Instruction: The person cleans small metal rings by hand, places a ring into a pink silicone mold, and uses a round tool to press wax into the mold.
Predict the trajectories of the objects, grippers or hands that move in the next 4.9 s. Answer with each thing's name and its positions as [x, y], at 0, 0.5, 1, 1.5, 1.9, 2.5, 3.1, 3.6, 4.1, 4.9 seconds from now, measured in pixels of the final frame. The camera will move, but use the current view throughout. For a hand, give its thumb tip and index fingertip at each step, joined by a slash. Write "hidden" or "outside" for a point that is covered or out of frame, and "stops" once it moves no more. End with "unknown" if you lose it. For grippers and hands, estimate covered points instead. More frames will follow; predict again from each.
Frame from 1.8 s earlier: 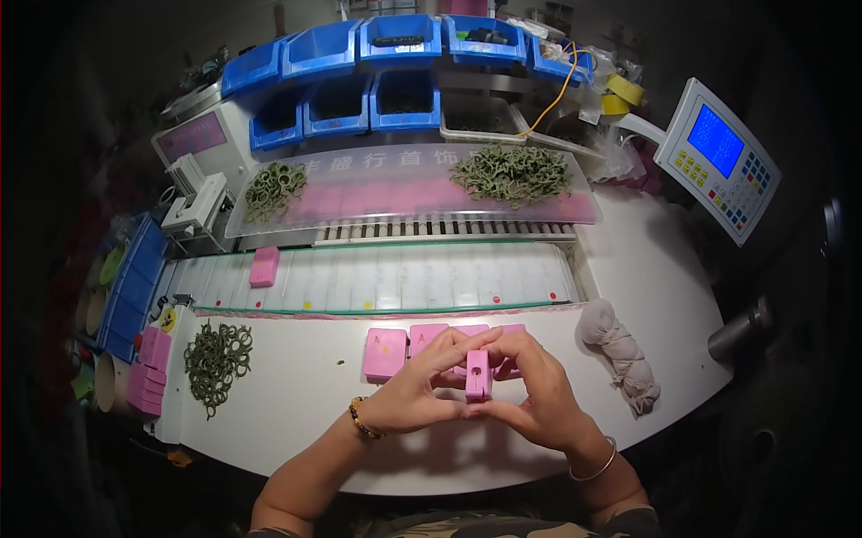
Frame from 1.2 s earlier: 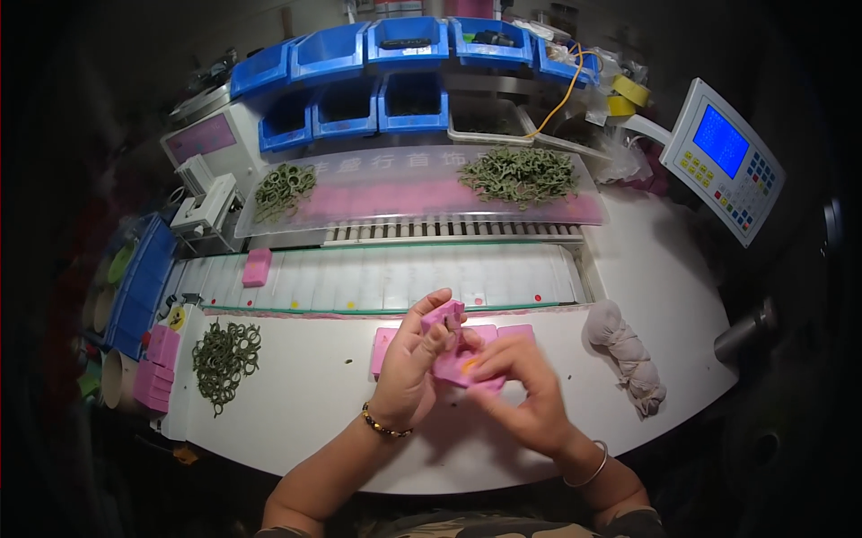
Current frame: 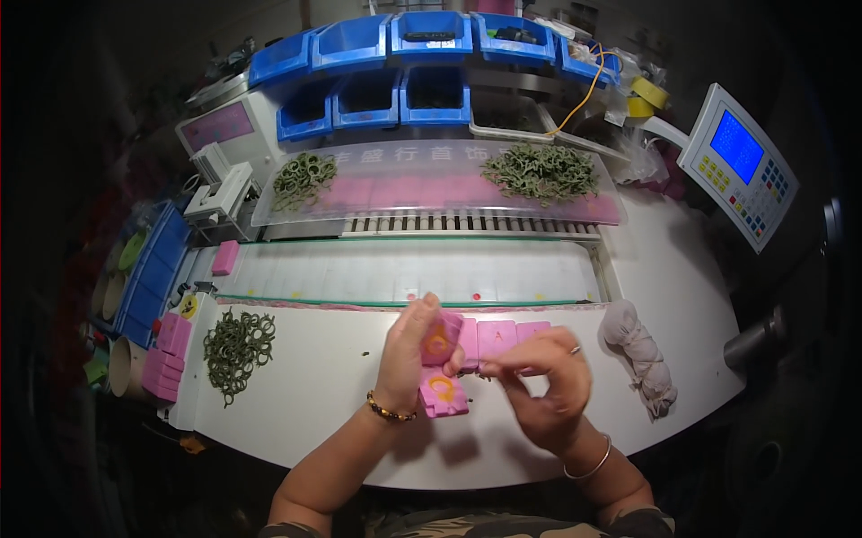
pink silicone mold: [442, 367] [472, 421] [475, 423] [495, 418] [496, 422] [492, 428] [497, 418] [496, 414] [482, 439] [494, 424]
small green wax ring: [474, 373] [497, 352] [501, 357] [511, 379] [521, 383] [514, 371] [519, 376] [518, 383] [513, 371] [522, 374]
left hand: [416, 297]/[439, 319] [491, 355]/[504, 378] [499, 364]/[507, 380] [504, 387]/[511, 374] [503, 390]/[517, 373] [507, 387]/[514, 383] [503, 383]/[510, 372] [499, 381]/[514, 369] [512, 391]/[509, 395] [514, 393]/[514, 368]
right hand: [494, 369]/[498, 365] [512, 385]/[513, 379] [517, 386]/[517, 377] [519, 391]/[520, 389] [523, 389]/[524, 365] [520, 378]/[521, 352] [519, 385]/[521, 366] [523, 385]/[523, 372] [528, 372]/[518, 355] [529, 381]/[529, 369]

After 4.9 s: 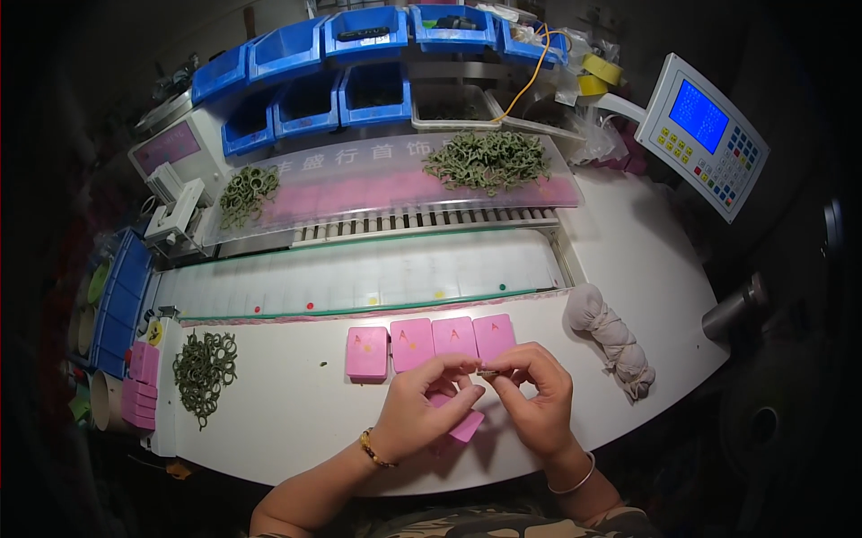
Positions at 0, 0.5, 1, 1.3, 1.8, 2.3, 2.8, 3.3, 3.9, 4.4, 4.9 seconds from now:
pink silicone mold: [459, 425] [454, 433] [451, 437] [450, 437] [453, 436] [452, 437] [449, 440] [450, 443] [445, 444] [422, 447] [106, 444]
small green wax ring: [482, 371] [477, 381] [483, 385] [483, 382] [481, 380] [478, 379] [485, 380] [483, 374] [474, 373] [442, 373] hidden
left hand: [476, 391]/[474, 365] [471, 390]/[465, 376] [470, 391]/[470, 381] [468, 391]/[470, 379] [472, 391]/[471, 377] [470, 389]/[466, 380] [468, 390]/[470, 383] [473, 392]/[479, 391] [471, 392]/[474, 395] [433, 395]/[435, 394] [83, 395]/[84, 397]
right hand: [491, 378]/[488, 366] [484, 381]/[481, 373] [484, 387]/[484, 375] [484, 383]/[483, 372] [483, 380]/[486, 366] [482, 384]/[490, 369] [484, 386]/[494, 365] [490, 375]/[492, 357] [507, 358]/[493, 352] [513, 361]/[501, 350] [583, 317]/[575, 303]

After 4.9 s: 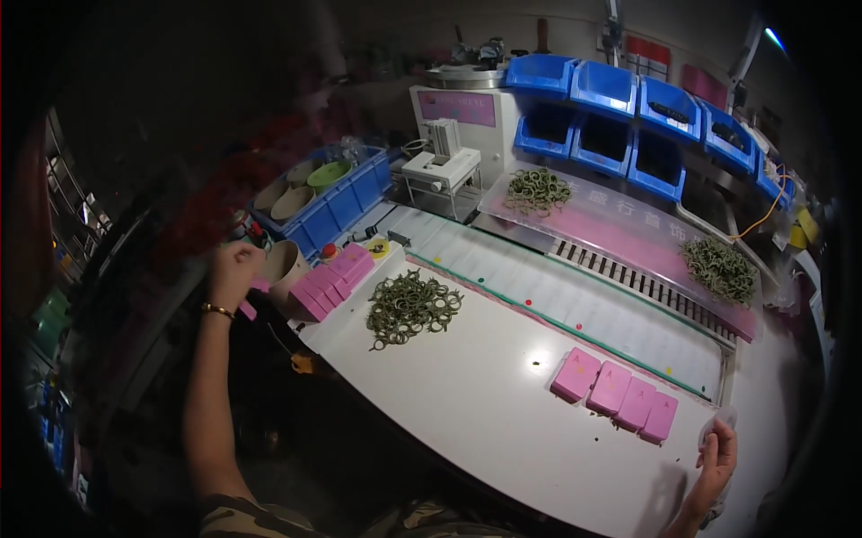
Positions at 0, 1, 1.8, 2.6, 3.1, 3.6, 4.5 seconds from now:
pink silicone mold: [252, 297] [656, 427] [633, 425] [617, 434] [619, 413] [631, 394] [658, 402]
round-headed tied cloth powder bag: [714, 437] [714, 437] [717, 459] [657, 444] [684, 422] [669, 434] [712, 458]
left hand: [263, 247]/[261, 249] [619, 399]/[627, 425] [619, 378]/[629, 409] [604, 378]/[614, 405] [591, 364]/[616, 381] [590, 358]/[609, 333] [619, 390]/[624, 376]
right hand: [712, 438]/[714, 424] [612, 466]/[620, 441] [709, 468]/[729, 431] [645, 466]/[640, 427] [664, 448]/[665, 409] [636, 470]/[631, 432] [645, 434]/[662, 397]

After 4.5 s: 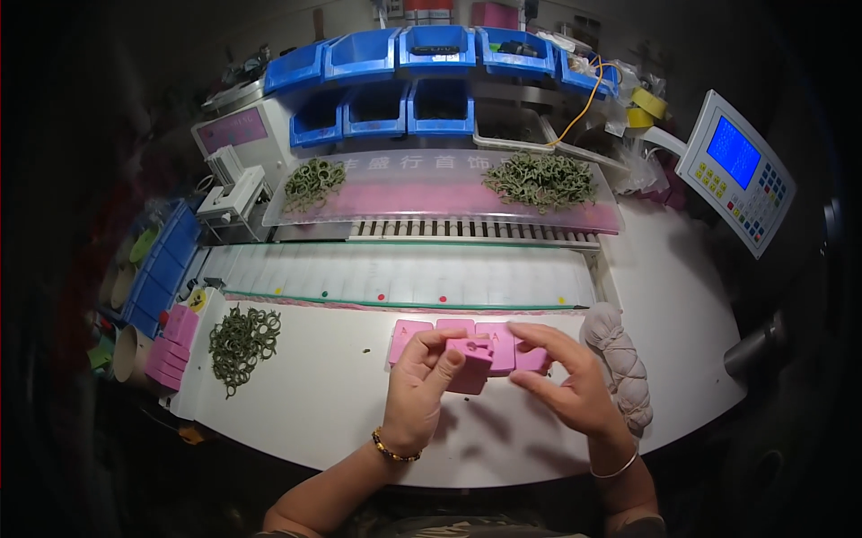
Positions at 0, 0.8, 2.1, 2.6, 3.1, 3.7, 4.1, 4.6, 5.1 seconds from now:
pink silicone mold: [469, 362] [400, 294] [261, 255] stops
pink silicone mold: [532, 355] [532, 355] [511, 374] [521, 363] [456, 374] [465, 386] [470, 410] [477, 409] [489, 405]
small green wax ring: hidden hidden hidden [506, 364] [456, 357] [458, 383] [523, 353] [497, 361] [507, 373]
left hand: [447, 350]/[453, 332] [406, 309]/[391, 282] [512, 416]/[522, 332] [514, 399]/[511, 319] [441, 318]/[456, 336] [444, 317]/[462, 343] [484, 342]/[501, 353] [496, 366]/[495, 360] [500, 382]/[502, 371]
right hand: [511, 379]/[509, 335] [491, 350]/[499, 312] [489, 411]/[517, 343] [526, 382]/[546, 329] [436, 431]/[436, 402] [471, 394]/[475, 381] [536, 354]/[540, 351] [518, 373]/[525, 352] [521, 377]/[528, 372]

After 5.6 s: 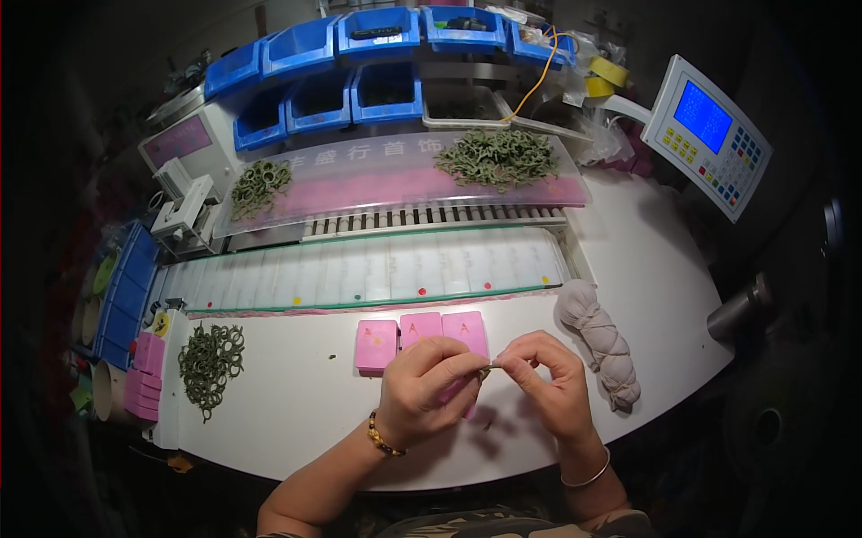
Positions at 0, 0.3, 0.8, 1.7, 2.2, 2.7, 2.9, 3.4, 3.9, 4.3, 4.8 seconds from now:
pink silicone mold: [459, 397] [463, 402] [456, 393] [458, 399] [458, 401] [462, 398] [454, 392] [447, 385] [440, 368] [455, 346] [436, 352]
small green wax ring: [485, 370] [488, 373] [491, 354] [493, 349] [490, 351] [490, 350] [487, 300] hidden hidden hidden hidden
left hand: [475, 372]/[481, 357] [471, 375]/[483, 357] [459, 359]/[463, 336] [466, 358]/[470, 343] [470, 363]/[472, 349] [472, 360]/[473, 348] [461, 353]/[460, 342] [451, 341]/[452, 334] [422, 311]/[436, 323] [442, 307]/[459, 318] [410, 291]/[444, 314]
right hand: [505, 362]/[504, 366] [498, 369]/[494, 371] [507, 359]/[511, 362] [507, 358]/[512, 350] [509, 359]/[513, 350] [507, 359]/[509, 350] [509, 298]/[514, 293] [468, 139]/[473, 136] [452, 408]/[444, 379] [467, 370]/[452, 361] [517, 372]/[493, 355]

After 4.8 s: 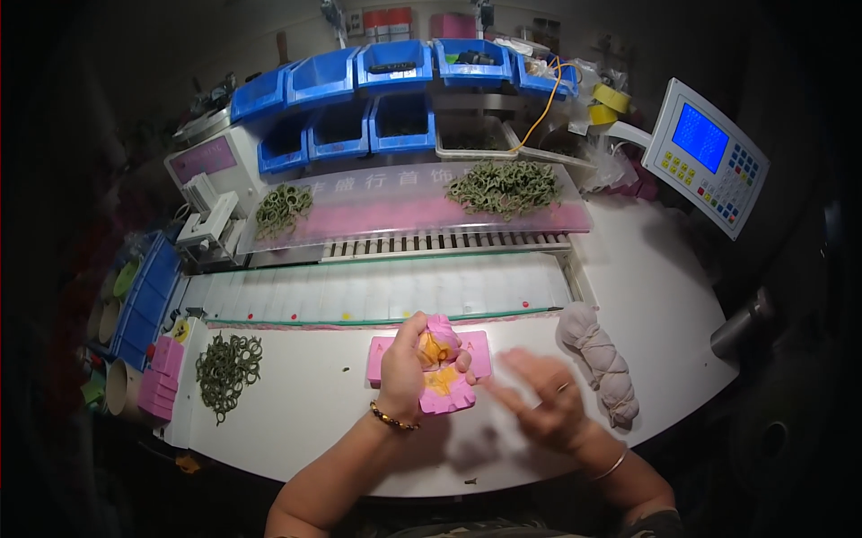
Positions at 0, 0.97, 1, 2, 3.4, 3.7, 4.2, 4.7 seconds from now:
pink silicone mold: [442, 367] [456, 372] [452, 358] [427, 349] [276, 284] [268, 282] [256, 278] [256, 278]
round-headed tied cloth powder bag: [599, 362] [515, 368] [497, 388] [560, 355] [571, 369] stops
left hand: [420, 311]/[450, 333] [420, 322]/[438, 322] [418, 321]/[433, 321] [407, 315]/[442, 325] [292, 294]/[278, 284] [312, 273]/[285, 261] [316, 244]/[309, 232] [314, 231]/[310, 211]
right hand: [517, 387]/[494, 370] [525, 390]/[490, 357] [513, 398]/[477, 367] [558, 355]/[541, 320] [556, 337]/[573, 289] [565, 358]/[580, 313] [585, 415]/[601, 391] [569, 424]/[590, 400]

